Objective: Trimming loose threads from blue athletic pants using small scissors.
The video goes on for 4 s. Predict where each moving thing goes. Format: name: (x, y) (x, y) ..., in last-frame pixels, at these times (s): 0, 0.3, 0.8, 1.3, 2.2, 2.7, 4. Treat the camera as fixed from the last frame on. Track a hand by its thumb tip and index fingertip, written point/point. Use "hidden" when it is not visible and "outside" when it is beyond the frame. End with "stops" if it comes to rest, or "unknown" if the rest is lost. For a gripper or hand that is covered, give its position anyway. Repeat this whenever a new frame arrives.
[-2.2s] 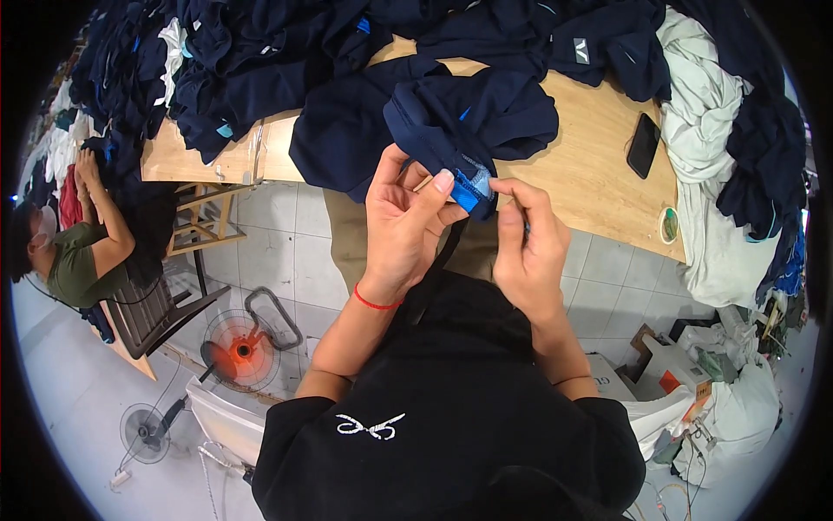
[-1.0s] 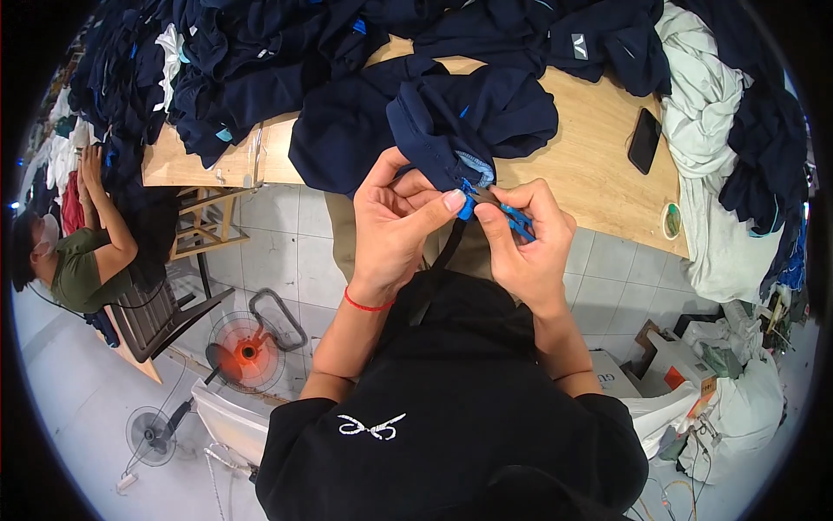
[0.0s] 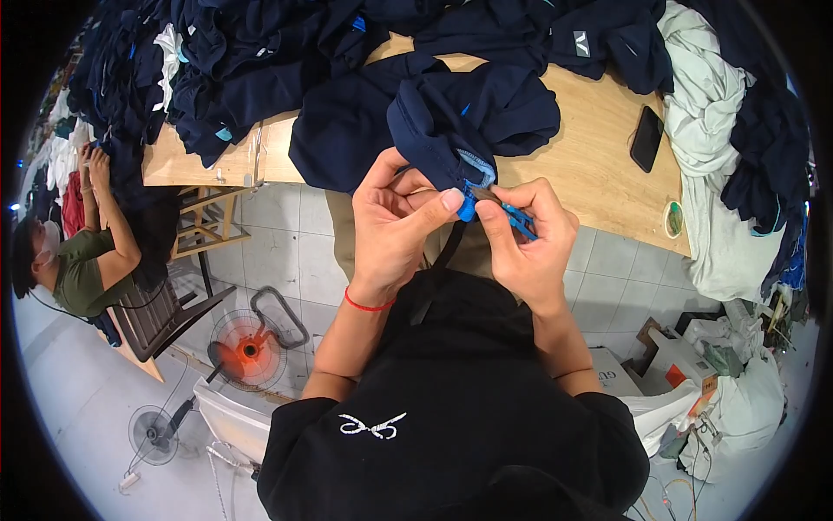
blue-handled thread snips: (506, 211) (507, 213) (505, 212) (504, 211) (550, 203) (525, 201) (510, 217)
right hand: (474, 204)/(498, 201) (473, 208)/(498, 203) (474, 205)/(498, 203) (473, 204)/(496, 201) (517, 176)/(522, 174) (494, 200)/(507, 181) (475, 203)/(496, 203)

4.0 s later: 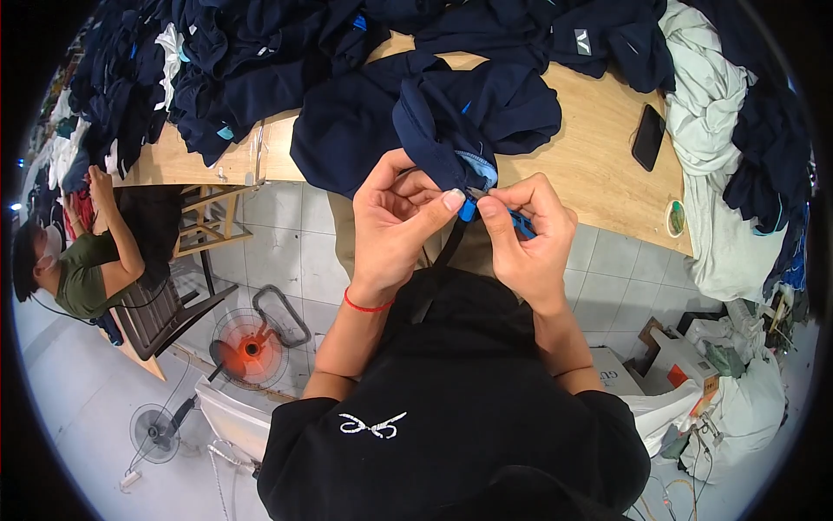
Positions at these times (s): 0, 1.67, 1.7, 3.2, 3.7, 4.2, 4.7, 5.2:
blue-handled thread snips: (510, 215) (503, 208) (503, 208) (507, 209) (513, 195) (555, 130) (597, 168) (661, 217)
navy athletic pants with blue stripes: (429, 122) (428, 122) (429, 122) (429, 121) (424, 123) (417, 120) (435, 122) (520, 80)
left hand: (456, 199)/(437, 155) (448, 194)/(424, 146) (449, 194)/(425, 146) (457, 199)/(429, 151) (454, 201)/(430, 158) (361, 167)/(367, 163) (389, 165)/(363, 131) (334, 76)/(329, 65)
right hand: (476, 201)/(497, 201) (468, 202)/(494, 195) (468, 202)/(494, 195) (471, 194)/(493, 192) (500, 174)/(507, 165) (548, 130)/(557, 111) (565, 154)/(572, 148) (639, 175)/(646, 177)

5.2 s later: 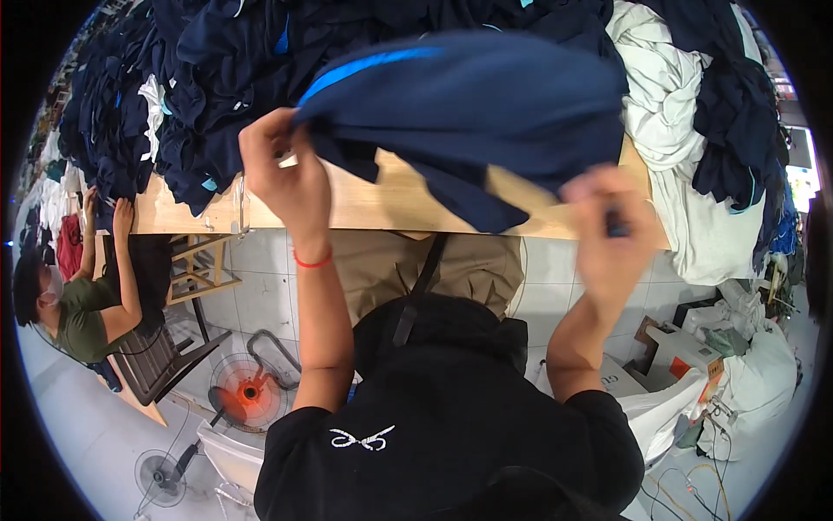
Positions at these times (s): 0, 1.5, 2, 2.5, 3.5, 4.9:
blue-handled thread snips: (614, 221) (626, 186) (628, 188) (553, 140) (459, 245) (451, 241)
navy athletic pants with blue stripes: (462, 117) (402, 189) (404, 196) (421, 175) (407, 183) (394, 188)
left hand: (305, 127)/(299, 118) (237, 197)/(250, 190) (254, 204)/(265, 198) (419, 180)/(403, 163) (361, 203)/(350, 144) (364, 246)/(358, 173)
right hand: (589, 186)/(596, 186) (601, 173)/(594, 158) (608, 178)/(603, 165) (534, 134)/(522, 132) (425, 258)/(423, 247) (408, 247)/(415, 231)

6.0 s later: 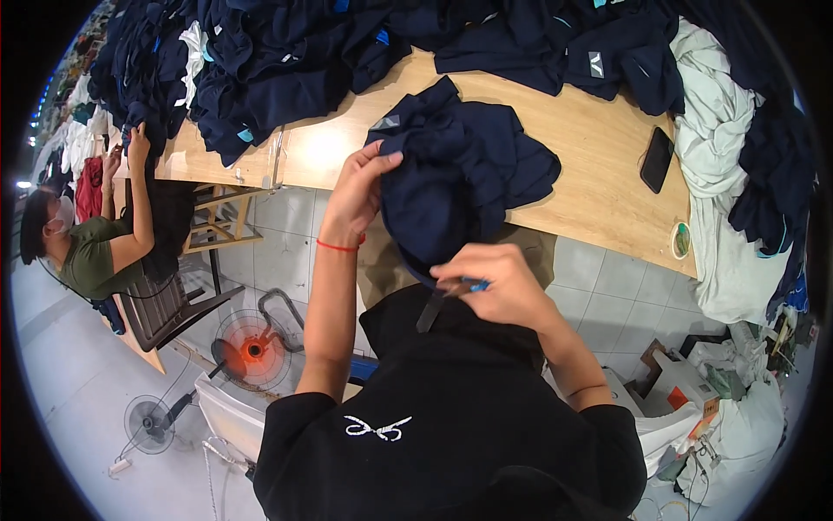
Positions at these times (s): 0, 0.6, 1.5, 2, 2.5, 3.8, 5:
blue-handled thread snips: (466, 287) (592, 166) (509, 214) (592, 196) (561, 152) (508, 219) (686, 225)
navy athletic pants with blue stripes: (453, 169) (454, 183) (450, 180) (462, 192) (451, 194) (445, 189) (542, 188)
left hand: (385, 152)/(402, 145) (417, 200)/(426, 175) (435, 191)/(451, 175) (423, 223)/(425, 218) (419, 253)/(426, 236) (421, 173)/(394, 159) (406, 214)/(400, 202)
right hand: (456, 272)/(445, 260) (547, 150)/(547, 152) (465, 220)/(469, 197) (558, 169)/(560, 165) (522, 137)/(528, 138) (454, 258)/(478, 220) (664, 181)/(681, 201)

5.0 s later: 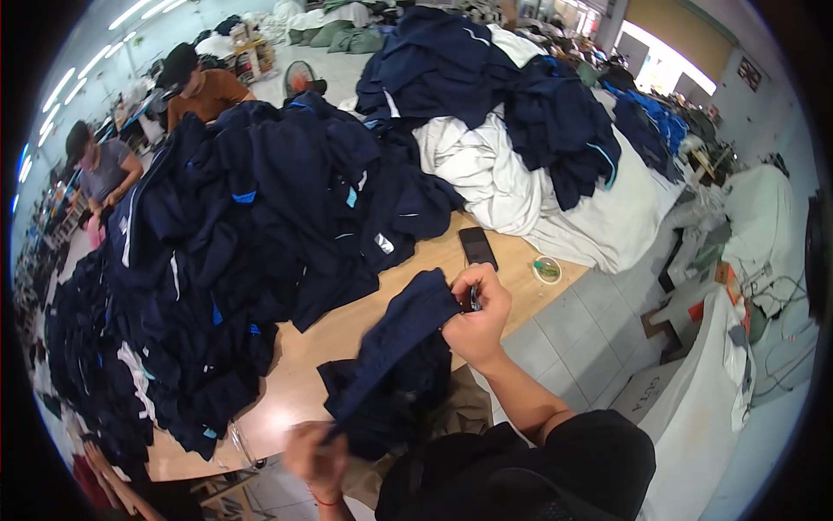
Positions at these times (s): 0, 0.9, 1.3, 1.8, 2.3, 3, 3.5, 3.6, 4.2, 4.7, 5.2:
blue-handled thread snips: (472, 300) (458, 197) (424, 353) (586, 91) (511, 184) (423, 328) (401, 345) (404, 346) (402, 339) (398, 335) (395, 333)
navy athletic pants with blue stripes: (393, 365) (338, 340) (344, 340) (482, 149) (417, 65) stops
left hand: (332, 435)/(321, 431) (181, 376)/(160, 350) (303, 432)/(284, 406) (233, 438)/(215, 431) (244, 447)/(228, 440) (295, 383)/(269, 373) (298, 383)/(272, 375) (299, 382)/(272, 374) (295, 379)/(270, 372) stops
right hand: (436, 296)/(453, 295) (435, 217)/(425, 196) (419, 370)/(388, 339) (553, 103)/(560, 72) (499, 176)/(499, 184) (409, 327)/(409, 332) (402, 348)/(398, 336) (403, 349)/(400, 336) (400, 343)/(397, 331) stops

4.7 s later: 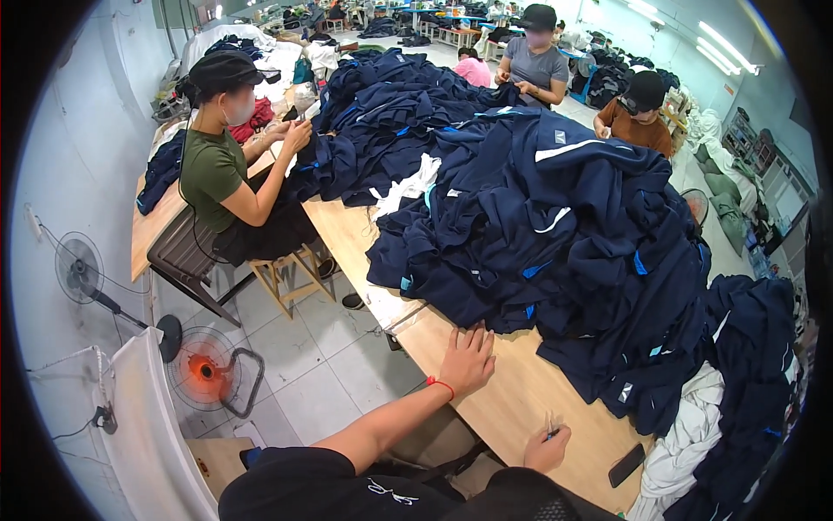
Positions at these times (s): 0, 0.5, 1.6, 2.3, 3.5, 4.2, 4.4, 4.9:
blue-handled thread snips: (549, 430) (551, 428) (552, 432) (548, 426) (609, 481) (567, 472) (592, 480) (620, 479)
navy athletic pants with white markings: (484, 293) (484, 293) (484, 293) (478, 275) (523, 404) (520, 402) (517, 396) (519, 416)
left hand: (494, 357)/(490, 332) (493, 355)/(490, 330) (495, 358)/(491, 332) (489, 300)/(483, 285) (476, 334)/(473, 328) (461, 366)/(474, 367) (422, 337)/(440, 335) (424, 343)/(447, 341)
right hand: (546, 433)/(559, 429) (548, 432)/(560, 427) (549, 434)/(558, 431) (545, 431)/(556, 426) (610, 462)/(609, 461) (572, 456)/(568, 457) (602, 467)/(600, 468) (622, 475)/(619, 463)

